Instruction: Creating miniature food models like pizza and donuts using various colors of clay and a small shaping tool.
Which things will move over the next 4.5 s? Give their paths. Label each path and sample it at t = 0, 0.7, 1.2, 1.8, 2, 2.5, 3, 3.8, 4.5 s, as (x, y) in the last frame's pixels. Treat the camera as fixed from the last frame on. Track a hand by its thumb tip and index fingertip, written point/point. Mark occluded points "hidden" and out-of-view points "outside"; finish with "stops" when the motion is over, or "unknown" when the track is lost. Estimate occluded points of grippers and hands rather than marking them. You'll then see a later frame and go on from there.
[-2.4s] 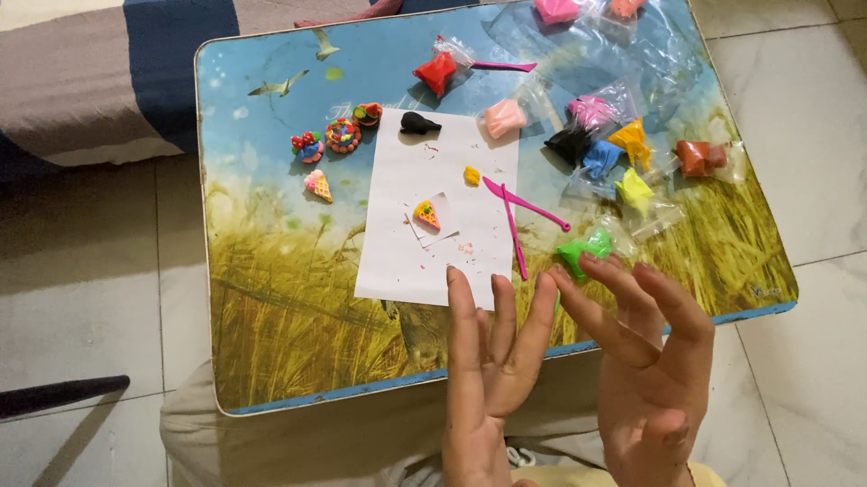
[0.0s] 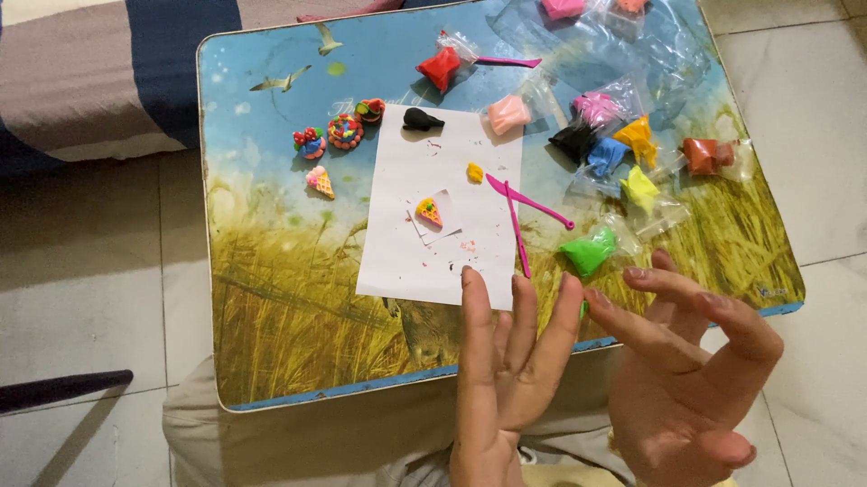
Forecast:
small green clay piece: (583, 310) (592, 310) (596, 314) (595, 313) (597, 313) (601, 315) (605, 313) (602, 319) (607, 332)
left hand: (552, 375)/(541, 297) (556, 381)/(542, 295) (568, 391)/(543, 301) (554, 377)/(558, 301) (570, 387)/(549, 303) (570, 394)/(551, 304) (563, 398)/(545, 301) (587, 391)/(570, 311) (574, 412)/(539, 308)
right hand: (748, 447)/(707, 313) (759, 449)/(711, 310) (759, 470)/(714, 328) (732, 475)/(732, 360) (728, 478)/(720, 370) (716, 469)/(719, 369) (728, 478)/(717, 359) (674, 461)/(715, 378) (684, 465)/(725, 401)

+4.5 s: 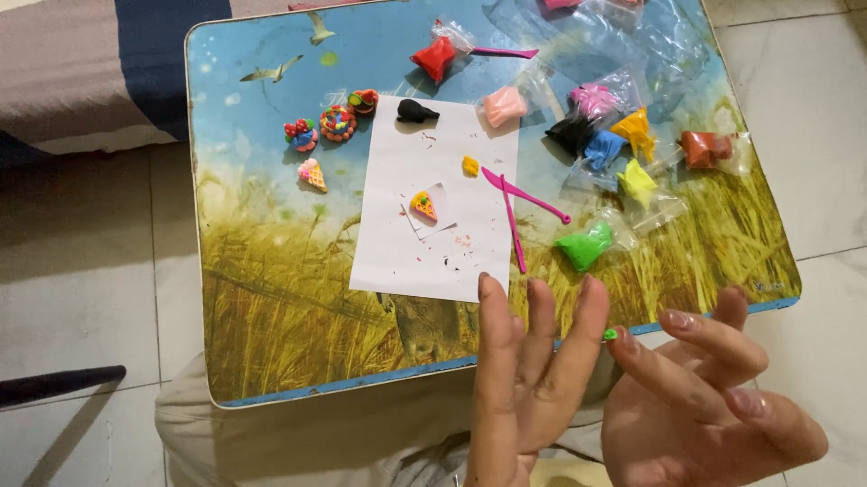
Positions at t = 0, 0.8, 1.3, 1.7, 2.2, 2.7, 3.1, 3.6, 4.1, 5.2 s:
bag of green clay: (588, 245) (588, 245) (588, 245) (588, 245) (597, 237) (566, 249) (544, 257) (552, 256) (549, 261) (567, 268)
left hand: (577, 418)/(540, 310) (525, 336)/(570, 297) (543, 416)/(560, 320) (554, 386)/(526, 318) (608, 293)/(599, 227) (599, 273)/(593, 208) (575, 298)/(554, 238) (579, 291)/(555, 242) (577, 295)/(555, 245) (586, 287)/(576, 249)
right hand: (689, 472)/(731, 407) outside/(703, 409) (582, 353)/(683, 339) (572, 354)/(623, 352) (668, 222)/(663, 211) (632, 253)/(617, 250) (610, 269)/(598, 262) (601, 261)/(584, 245) (580, 270)/(580, 256) (652, 289)/(628, 273)

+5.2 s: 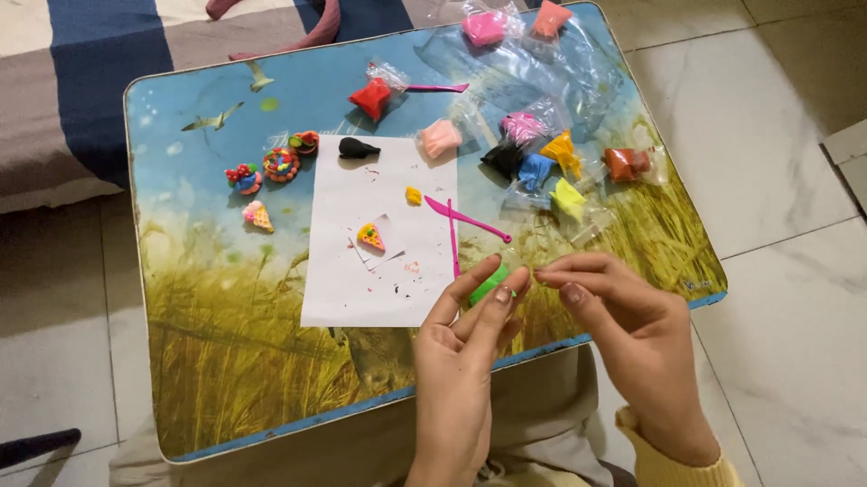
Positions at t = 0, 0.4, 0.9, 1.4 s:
bag of green clay: (492, 281) (480, 291) (467, 293) (444, 289)
left hand: (504, 298)/(499, 263) (493, 311)/(478, 259) (463, 310)/(458, 258) (402, 345)/(471, 267)
right hand: (561, 294)/(541, 281) (522, 322)/(514, 292) (506, 314)/(508, 301) (507, 291)/(511, 280)

